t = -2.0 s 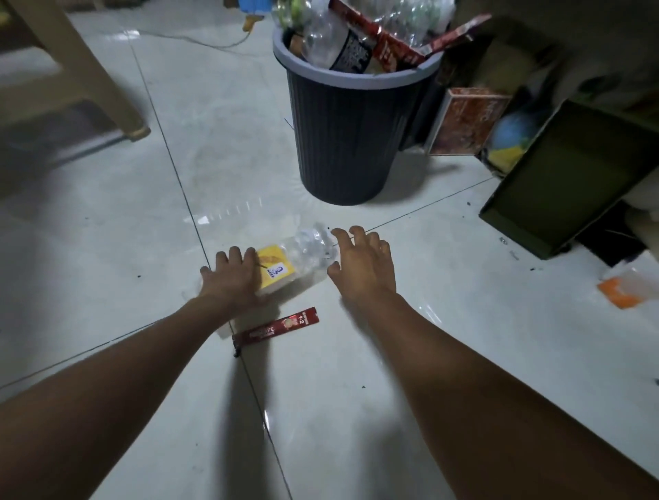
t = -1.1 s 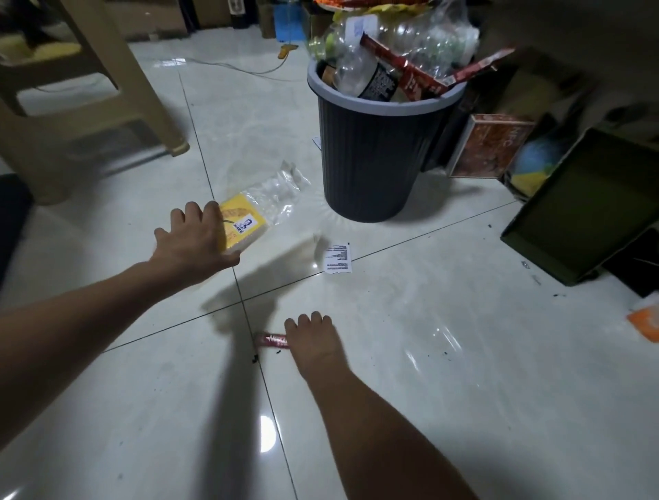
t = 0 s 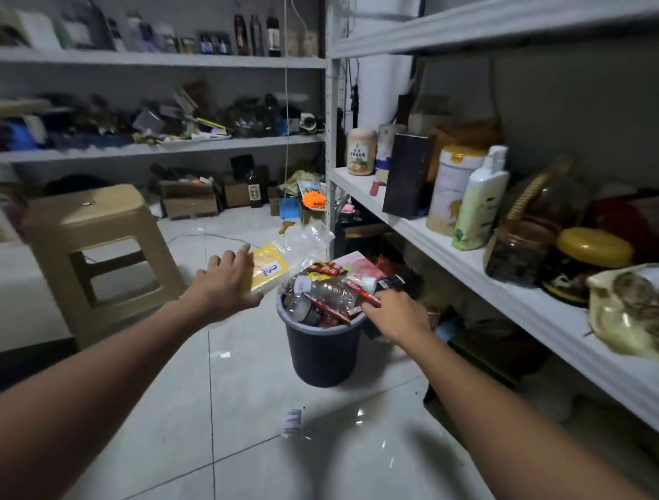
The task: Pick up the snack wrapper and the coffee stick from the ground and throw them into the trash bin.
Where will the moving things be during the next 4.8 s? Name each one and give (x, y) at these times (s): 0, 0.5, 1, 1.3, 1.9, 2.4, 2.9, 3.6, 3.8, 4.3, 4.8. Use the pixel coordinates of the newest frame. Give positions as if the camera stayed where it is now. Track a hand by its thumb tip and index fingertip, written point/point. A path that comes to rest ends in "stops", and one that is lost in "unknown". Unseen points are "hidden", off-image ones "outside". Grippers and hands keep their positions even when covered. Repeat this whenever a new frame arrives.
clear snack wrapper with yellow label: (274, 263) (300, 231) (337, 245) (338, 264) (340, 284) (342, 279) (333, 271) (324, 262) (322, 264) (332, 264) (329, 264)
red Nescafe coffee stick: (364, 294) (377, 240) (397, 227) (380, 227) (348, 248) (348, 247) (343, 244) (335, 248) (345, 257) (365, 291) (365, 296)
left hand: (265, 292)/(247, 242) (291, 253)/(294, 224) (324, 255)/(335, 241) (320, 270)/(332, 262) (329, 283)/(334, 288) (335, 280)/(331, 283) (328, 261)/(335, 264) (310, 246)/(319, 242) (302, 253)/(309, 250) (312, 250)/(320, 245) (312, 264)/(317, 254)
right hand: (363, 301)/(372, 307) (373, 245)/(378, 255) (394, 229)/(397, 239) (377, 229)/(378, 238) (348, 249)/(352, 255) (348, 248)/(352, 254) (343, 245)/(349, 248) (334, 250)/(342, 249) (341, 260)/(348, 252) (375, 292)/(373, 286) (371, 294)/(368, 289)

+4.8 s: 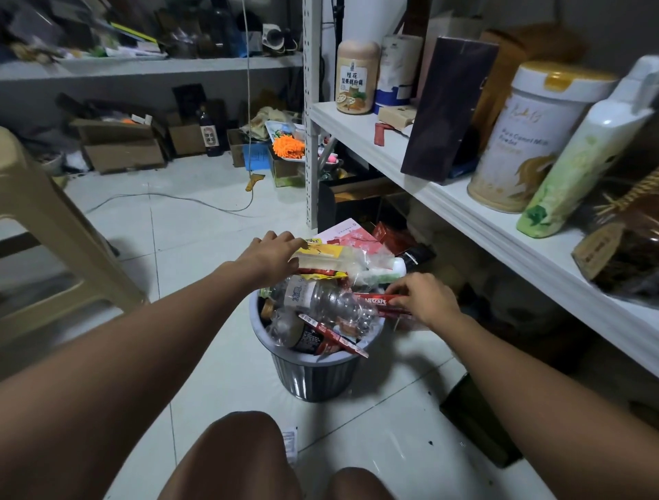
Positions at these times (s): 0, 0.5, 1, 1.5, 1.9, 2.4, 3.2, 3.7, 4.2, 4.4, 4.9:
clear snack wrapper with yellow label: (327, 257) (325, 255) (326, 253) (324, 248) (322, 259) (331, 255) (330, 258) (337, 268) (338, 262) (321, 254) (321, 254)
red Nescafe coffee stick: (379, 300) (360, 312) (392, 294) (391, 295) (381, 300) (395, 296) (391, 301) stops
left hand: (301, 259)/(307, 240) (312, 267)/(318, 263) (309, 261)/(317, 252) (312, 261)/(321, 247) (316, 268)/(330, 255) (310, 254)/(330, 235) (324, 250)/(342, 239) (343, 274)/(358, 259) (347, 263)/(358, 247) (325, 293)/(334, 279) (303, 437)/(309, 414)
right hand: (389, 298)/(384, 289) (371, 311)/(366, 301) (406, 283)/(410, 279) (406, 276)/(408, 275) (387, 281)/(388, 285) (418, 275)/(417, 277) (393, 430)/(376, 412) (361, 441)/(361, 423) (358, 446)/(360, 424) (360, 449)/(361, 425) (354, 465)/(364, 435)

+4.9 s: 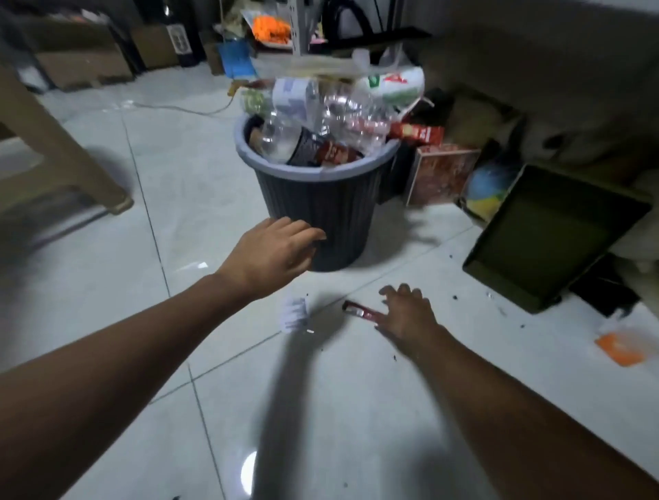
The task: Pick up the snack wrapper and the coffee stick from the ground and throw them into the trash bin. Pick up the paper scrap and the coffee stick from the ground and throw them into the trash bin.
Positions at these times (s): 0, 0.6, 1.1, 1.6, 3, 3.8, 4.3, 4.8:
red Nescafe coffee stick: (366, 312) (362, 314) (377, 318) (377, 315) outside (323, 33) (328, 46) (328, 46)
white printed paper scrap: (295, 314) (299, 314) (306, 329) hidden (187, 73) (279, 71) (317, 78) (302, 94)
left hand: (313, 251)/(318, 241) (314, 333)/(298, 300) (302, 332)/(299, 317) (294, 368)/(293, 342) (173, 56)/outside (255, 26)/(261, 24) (295, 32)/(293, 33) (277, 58)/(266, 49)
right hand: (373, 316)/(382, 291) (366, 333)/(364, 300) (394, 332)/(388, 303) (398, 333)/(390, 308) outside (316, 21)/(331, 26) (347, 16)/(350, 16) (368, 15)/(367, 16)

